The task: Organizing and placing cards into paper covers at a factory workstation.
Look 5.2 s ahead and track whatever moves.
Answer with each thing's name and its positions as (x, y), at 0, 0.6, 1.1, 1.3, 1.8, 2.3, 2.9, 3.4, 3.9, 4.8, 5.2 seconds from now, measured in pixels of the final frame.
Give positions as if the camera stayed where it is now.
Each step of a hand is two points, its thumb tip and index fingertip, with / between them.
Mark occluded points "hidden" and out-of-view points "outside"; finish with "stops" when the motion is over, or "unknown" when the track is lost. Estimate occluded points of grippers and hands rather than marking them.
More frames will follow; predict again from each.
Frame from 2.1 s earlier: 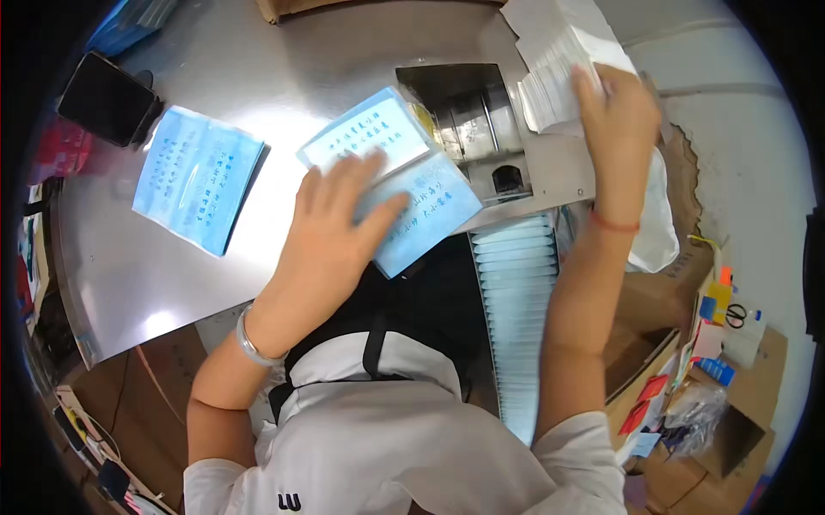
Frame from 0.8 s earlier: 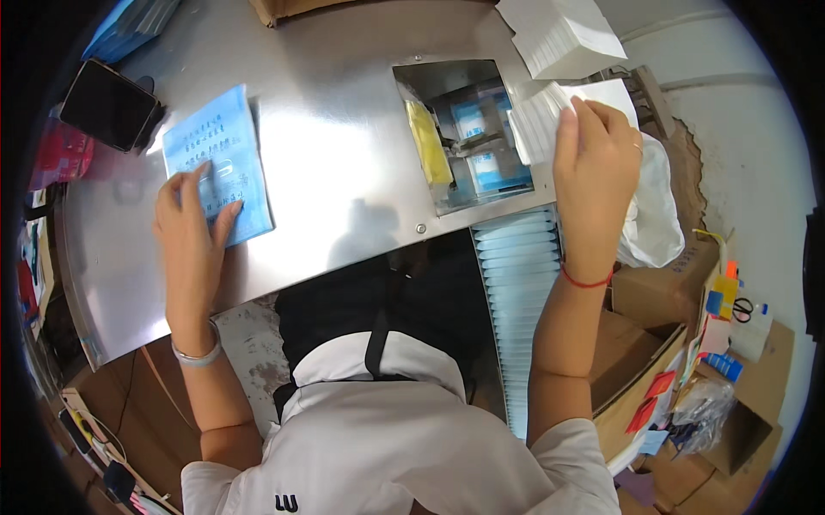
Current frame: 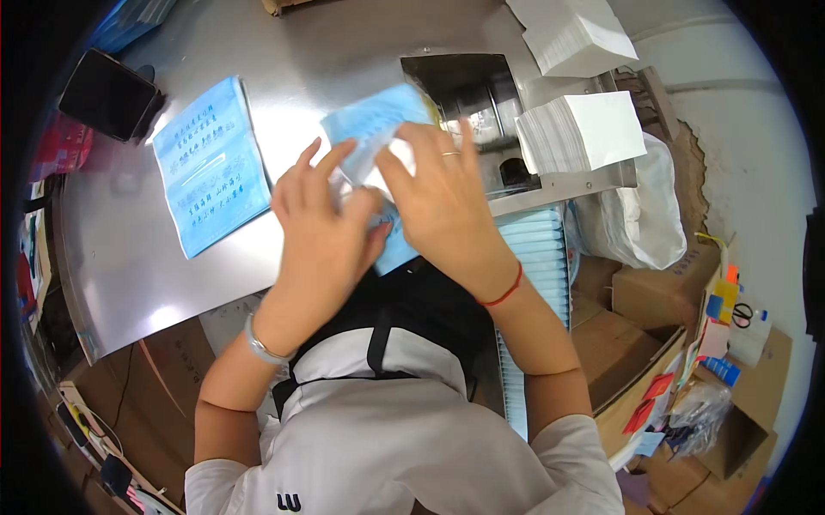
blue printed cover: (387, 174) (400, 164) (437, 111) (464, 138) (464, 138) hidden hidden hidden hidden hidden hidden
blue printed cover: (210, 166) (210, 166) (210, 166) (205, 163) (412, 191) (395, 177) (406, 167) (492, 138) hidden hidden hidden
blue printed cover: hidden hidden hidden hidden (203, 175) (203, 175) (203, 175) (201, 170) (397, 194) (405, 193) (439, 106)
left hand: (364, 222)/(369, 199) (403, 216)/(383, 164) (412, 236)/(446, 183) (224, 189)/(198, 162) (401, 237)/(402, 193) (374, 216)/(363, 181) (360, 206)/(389, 151) (202, 190)/(185, 180) (366, 226)/(367, 187) (377, 236)/(379, 183) (392, 228)/(414, 178)
right hand: (408, 182)/(394, 158) (597, 145)/(600, 121) (441, 140)/(441, 134) (550, 122)/(552, 108) (580, 150)/(579, 118) (541, 145)/(541, 113) (411, 221)/(389, 192) (562, 127)/(571, 108) (484, 215)/(465, 181) (525, 190)/(521, 159) (439, 132)/(447, 129)

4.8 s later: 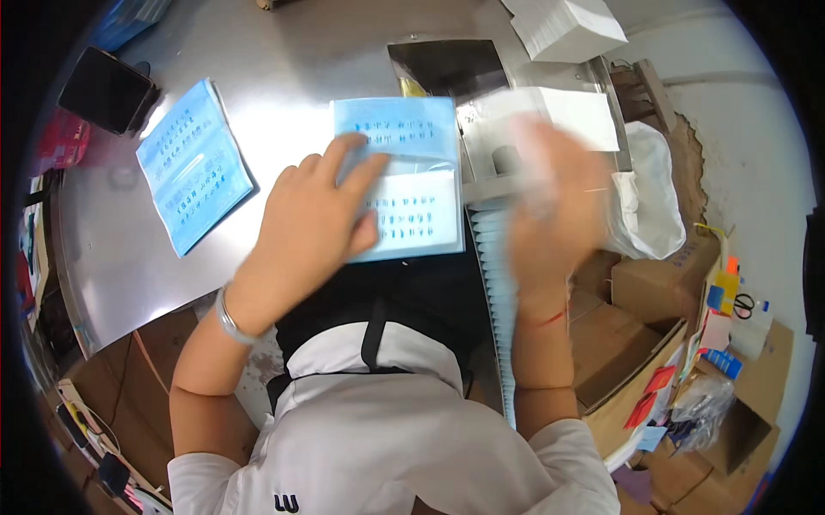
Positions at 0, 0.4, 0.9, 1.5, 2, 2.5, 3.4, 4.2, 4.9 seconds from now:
blue printed cover: (397, 178) (431, 93) (490, 129) hidden hidden hidden hidden hidden hidden
blue printed cover: (195, 167) (195, 167) (356, 156) (373, 160) (401, 166) (442, 120) hidden hidden hidden
blue printed cover: hidden hidden (186, 160) (186, 160) (186, 160) (186, 160) (396, 177) (381, 162) (393, 155)
left hand: (368, 222)/(370, 168) (383, 212)/(403, 159) (355, 200)/(328, 178) (366, 217)/(366, 188) (376, 215)/(375, 170) (294, 187)/(269, 149) (363, 203)/(358, 161) (347, 205)/(340, 163) (398, 193)/(378, 144)
right hand: (518, 170)/(512, 138) (432, 118)/(440, 115) (554, 127)/(559, 109) (457, 153)/(451, 123) (545, 149)/(544, 119) (467, 115)/(466, 114) (547, 132)/(554, 119) (386, 206)/(373, 178) (558, 142)/(559, 116)

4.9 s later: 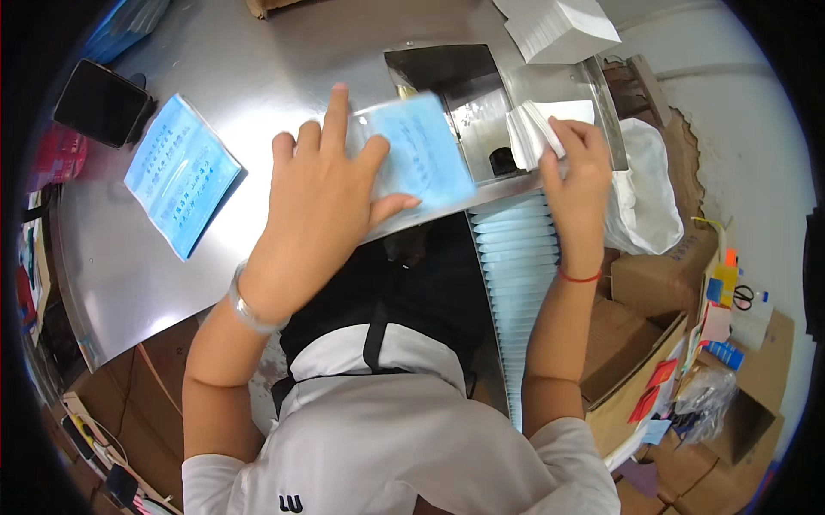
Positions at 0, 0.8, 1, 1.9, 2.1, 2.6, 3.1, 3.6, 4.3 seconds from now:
blue printed cover: (393, 161) (485, 126) (485, 126) hidden hidden hidden hidden hidden hidden
blue printed cover: (183, 175) (177, 161) (282, 149) (379, 167) (372, 158) (399, 167) (422, 116) (489, 131) hidden
blue printed cover: hidden hidden (178, 173) (178, 173) (178, 173) (178, 173) (178, 173) (200, 151) (391, 169)
left hand: (399, 198)/(377, 151) (183, 193)/(159, 175) (302, 196)/(274, 183) (344, 210)/(343, 169) (364, 210)/(368, 186) (414, 196)/(403, 145) (425, 212)/(469, 169) (207, 182)/(193, 173) (356, 213)/(365, 176)
right hand: (556, 144)/(556, 118) (528, 126)/(542, 113) (539, 139)/(554, 122) (409, 200)/(394, 177) (406, 172)/(384, 155) (547, 144)/(550, 124) (425, 139)/(420, 127) (537, 136)/(548, 124) (550, 156)/(559, 133)

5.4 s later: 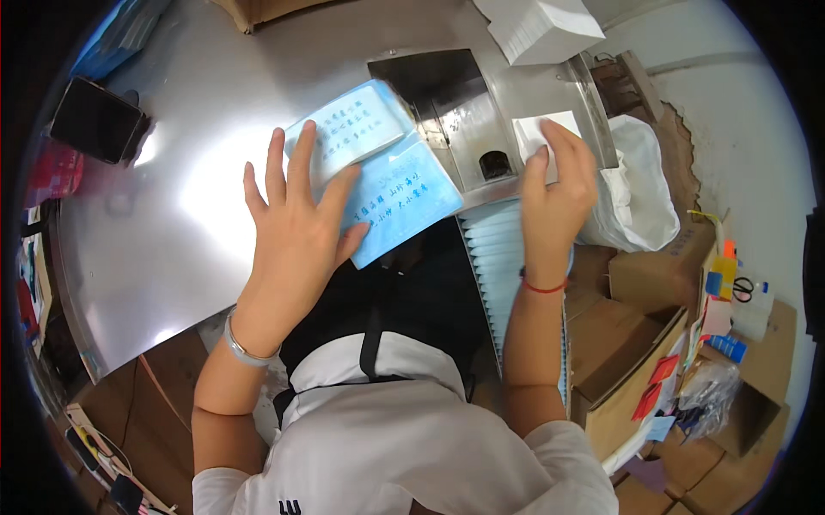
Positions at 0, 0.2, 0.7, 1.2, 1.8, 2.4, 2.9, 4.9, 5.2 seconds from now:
stack of folded white paper inserts: (547, 32) (547, 32) (547, 32) (547, 32) (538, 32) (548, 126) stops
blue printed cover: (371, 171) (369, 171) (371, 162) (454, 131) (454, 131) hidden hidden hidden hidden
blue printed cover: hidden hidden hidden (339, 191) (360, 189) (391, 195) (387, 179) hidden hidden
blue printed cover: hidden hidden hidden hidden hidden hidden hidden (375, 183) (348, 167)
left hand: (348, 224)/(362, 185) (370, 211)/(369, 160) (341, 213)/(370, 154) (335, 214)/(329, 164) (363, 212)/(352, 161) (357, 232)/(367, 184) (365, 224)/(370, 186) (341, 221)/(347, 182) (356, 221)/(362, 182)
right hand: (515, 155)/(518, 127) (532, 159)/(539, 133) (382, 240)/(364, 220) (508, 136)/(519, 124) (536, 13)/(549, 18) (524, 171)/(520, 128) (494, 150)/(492, 129) (451, 193)/(440, 159) (394, 180)/(378, 163)

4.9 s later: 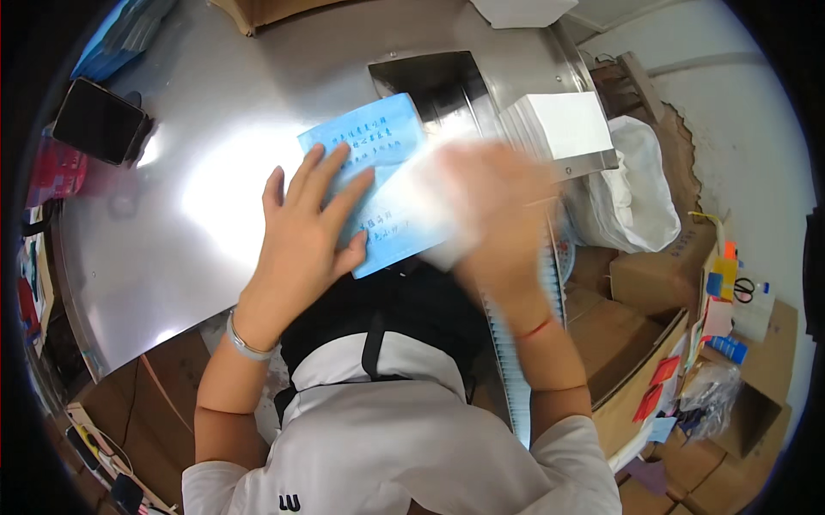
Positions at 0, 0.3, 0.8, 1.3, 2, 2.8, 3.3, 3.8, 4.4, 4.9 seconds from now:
blue printed cover: (380, 184) (354, 167) (379, 170) (389, 141) (477, 136) hidden hidden hidden hidden hidden
blue printed cover: hidden hidden hidden hidden (393, 175) (381, 165) (399, 180) (406, 188) (407, 128) (471, 118)
left hand: (346, 222)/(353, 183) (361, 222)/(368, 183) (413, 214)/(391, 157) (394, 220)/(453, 159) (386, 209)/(369, 163) (373, 211)/(379, 160) (388, 221)/(373, 185) (378, 217)/(379, 179) (309, 144)/(304, 102) unknown
right hand: (457, 195)/(446, 162) (400, 181)/(384, 164) (558, 137)/(567, 118) (410, 165)/(406, 150) (558, 145)/(562, 120) (549, 142)/(556, 120) (546, 146)/(557, 123) (552, 151)/(549, 124) (417, 130)/(420, 130) (326, 229)/(323, 218)

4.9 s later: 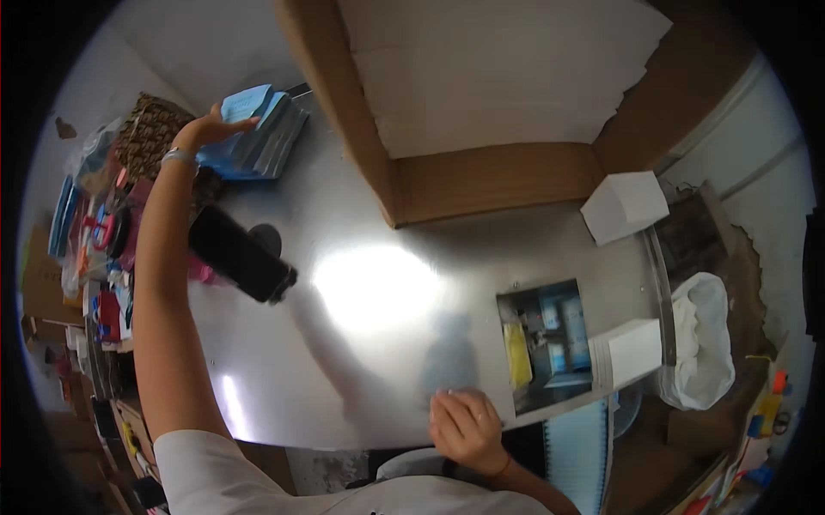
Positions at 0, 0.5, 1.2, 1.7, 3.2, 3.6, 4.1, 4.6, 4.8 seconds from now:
bundle of blue printed covers: (240, 113) (127, 124) outside outside (338, 397) (359, 426) stops
blue printed cover: hidden hidden hidden hidden hidden (338, 369) (390, 380) stops
left hand: (255, 121)/(216, 99) (126, 108)/(157, 84) (543, 509)/(565, 473) (601, 472)/(583, 492) (324, 372)/(325, 331) (344, 365)/(331, 362) (456, 409)/(461, 387) (476, 409)/(479, 391) (500, 399)/(494, 368)
right hand: (439, 410)/(439, 402) (432, 407)/(428, 397) outside (618, 511)/(615, 510) (617, 348)/(621, 335) (610, 355)/(616, 341) (494, 425)/(488, 411) (598, 353)/(608, 338) (600, 356)/(609, 341)

